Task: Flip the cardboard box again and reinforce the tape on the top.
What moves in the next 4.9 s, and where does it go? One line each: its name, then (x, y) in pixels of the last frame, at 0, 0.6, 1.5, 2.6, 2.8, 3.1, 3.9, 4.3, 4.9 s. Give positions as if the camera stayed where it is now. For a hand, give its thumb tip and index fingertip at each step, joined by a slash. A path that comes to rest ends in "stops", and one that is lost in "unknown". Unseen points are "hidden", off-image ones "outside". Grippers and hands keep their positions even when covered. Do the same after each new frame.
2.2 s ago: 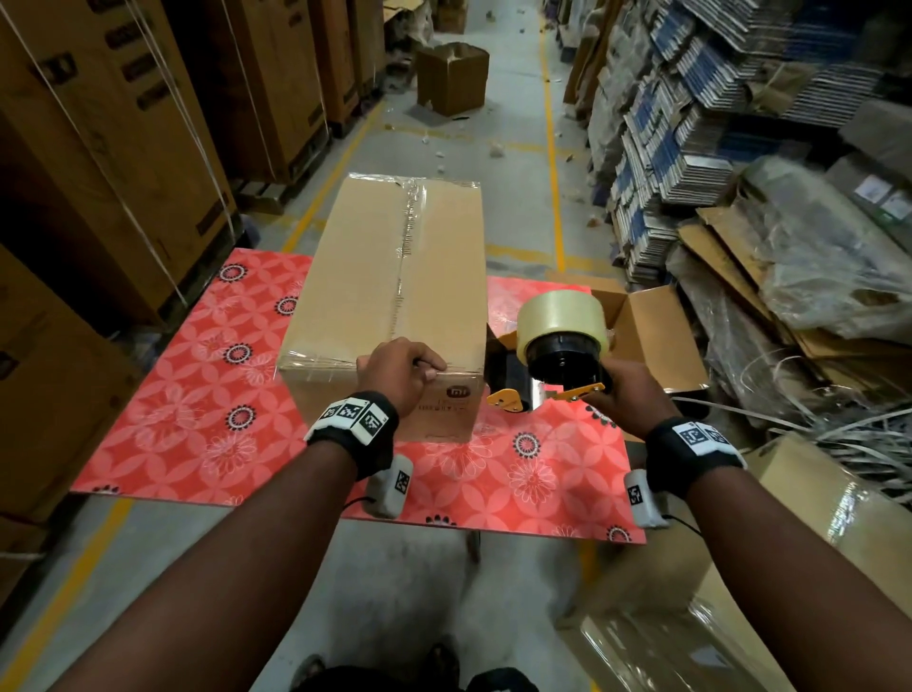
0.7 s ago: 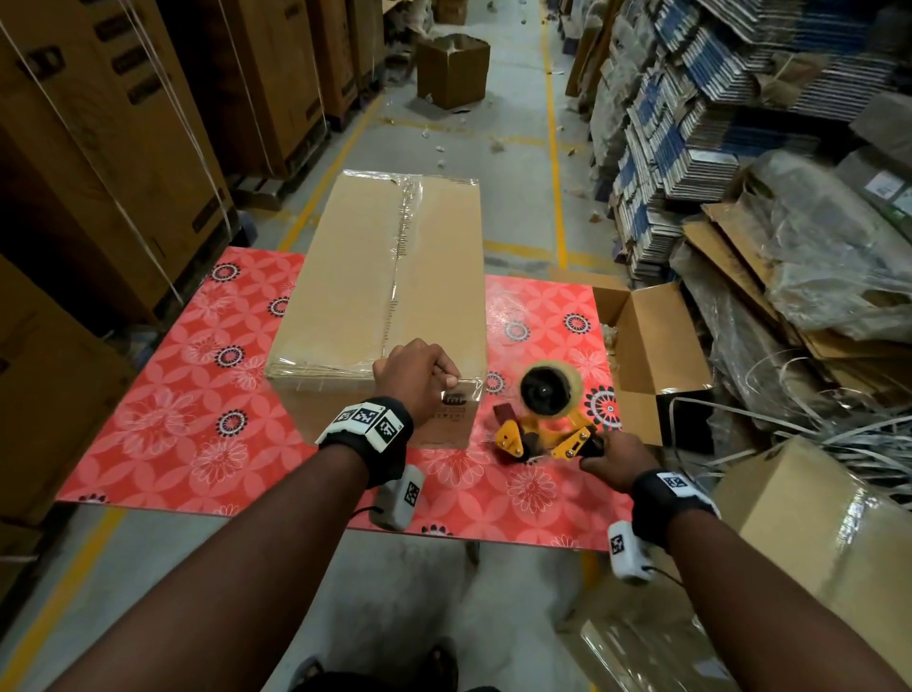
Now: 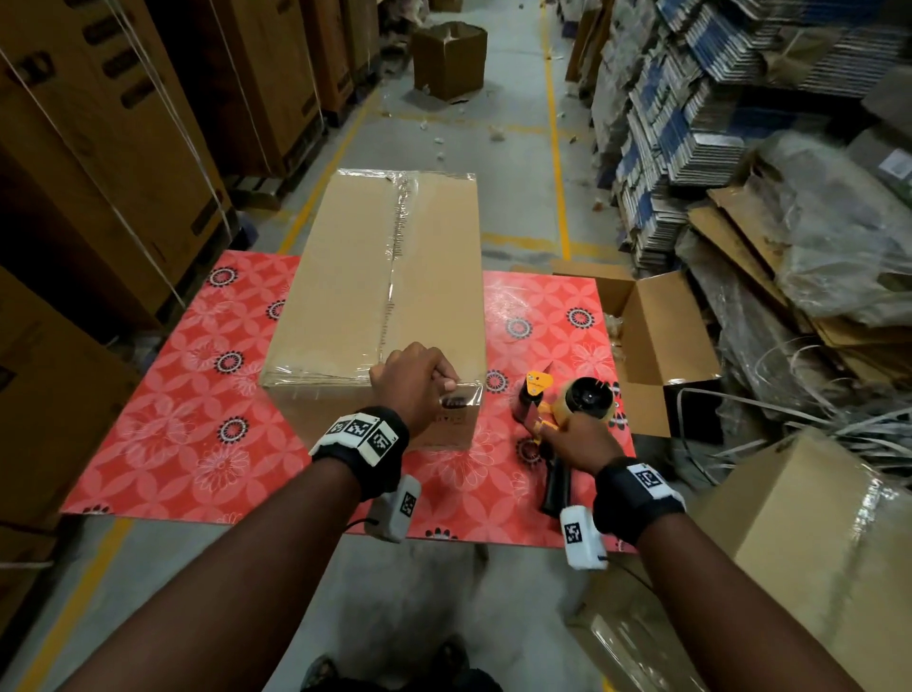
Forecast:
left hand: (445, 380)/(450, 388) (440, 382)/(451, 383) (395, 387)/(389, 368) (268, 396)/(270, 354) (262, 386)/(245, 366) (267, 401)/(249, 376) (308, 450)/(291, 412) (267, 400)/(280, 399) (298, 399)/(301, 353)
right hand: (533, 424)/(548, 434) (471, 404)/(472, 357) (441, 394)/(450, 372) (346, 399)/(363, 381) (343, 398)/(360, 378) (341, 397)/(361, 378) (342, 397)/(359, 373) (314, 420)/(323, 364) (413, 418)/(437, 357)

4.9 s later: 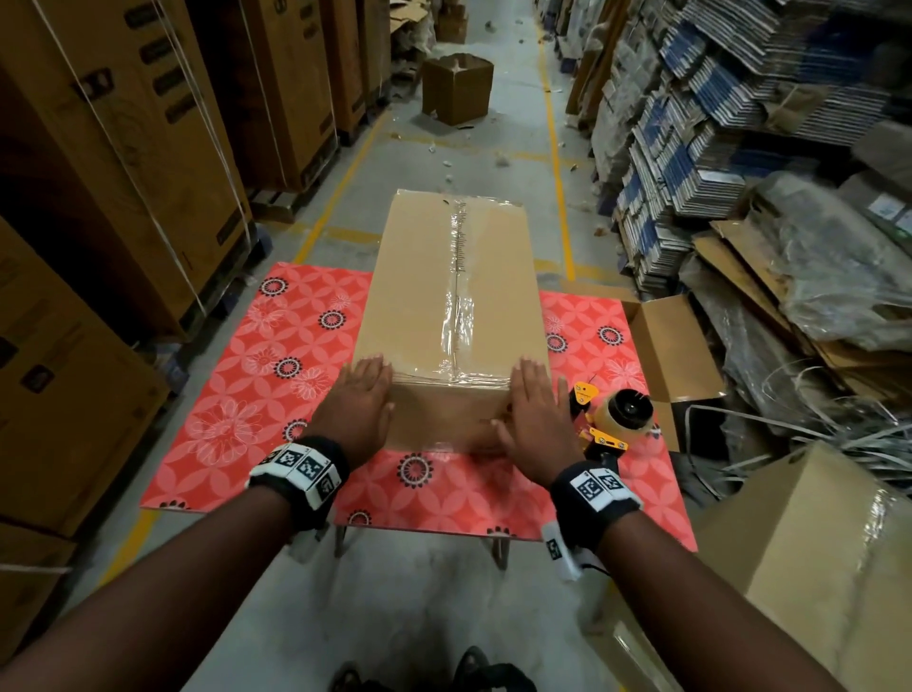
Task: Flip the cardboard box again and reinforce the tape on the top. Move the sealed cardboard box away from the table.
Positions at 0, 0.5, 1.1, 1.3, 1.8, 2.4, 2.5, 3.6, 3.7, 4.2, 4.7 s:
left hand: (394, 398)/(394, 357) (411, 387)/(406, 356) (434, 384)/(432, 349) (423, 388)/(433, 349) (400, 382)/(410, 351) (361, 395)/(351, 376) (363, 403)/(353, 394) (389, 341)/(371, 333) (386, 328)/(368, 315) (397, 260)/(384, 238) (396, 256)/(389, 234)
right hand: (493, 419)/(514, 364) (487, 406)/(514, 366) (459, 393)/(476, 360) (464, 402)/(474, 369) (502, 397)/(502, 374) (542, 402)/(539, 387) (536, 399)/(540, 393) (535, 324)/(539, 313) (534, 312)/(537, 304) (519, 273)/(524, 254) (514, 261)/(522, 239)

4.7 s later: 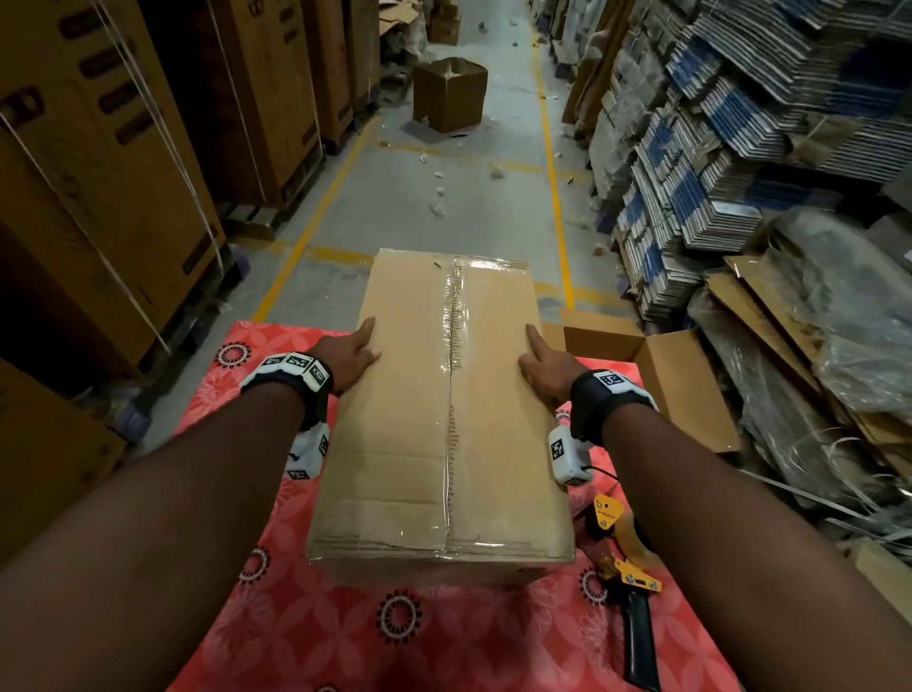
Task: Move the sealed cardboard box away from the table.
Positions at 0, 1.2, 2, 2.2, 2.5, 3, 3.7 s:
taped brown cardboard box: (447, 407) (474, 539) outside outside outside outside outside
left hand: (377, 349)/(368, 315) (379, 442)/(369, 383) (584, 558)/(580, 471) (719, 617)/(715, 521) outside/(907, 611) outside outside
right hand: (523, 354)/(532, 321) (585, 475)/(600, 411) outside outside outside outside outside

